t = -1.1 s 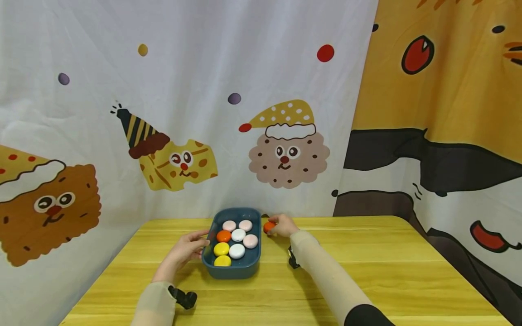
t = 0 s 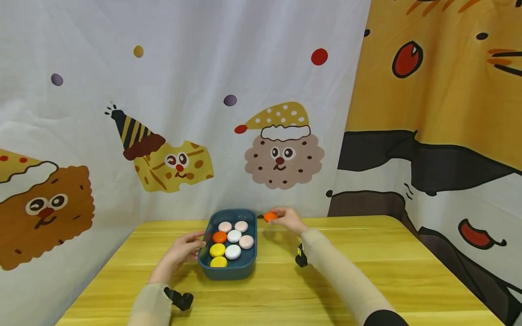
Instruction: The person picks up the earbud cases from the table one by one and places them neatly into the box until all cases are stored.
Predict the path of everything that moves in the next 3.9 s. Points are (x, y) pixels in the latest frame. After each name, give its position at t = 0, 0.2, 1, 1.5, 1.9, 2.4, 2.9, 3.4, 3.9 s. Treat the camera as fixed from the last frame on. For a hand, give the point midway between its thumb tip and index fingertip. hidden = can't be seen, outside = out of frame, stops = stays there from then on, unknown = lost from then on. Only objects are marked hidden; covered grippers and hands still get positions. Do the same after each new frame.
orange round earbud case: (271, 217) (272, 216) (278, 206) (278, 206) (273, 205) (268, 210) (258, 217) (253, 228) (246, 242)
right hand: (270, 217) (272, 216) (278, 206) (277, 206) (273, 206) (266, 210) (257, 218) (250, 230) (244, 245)

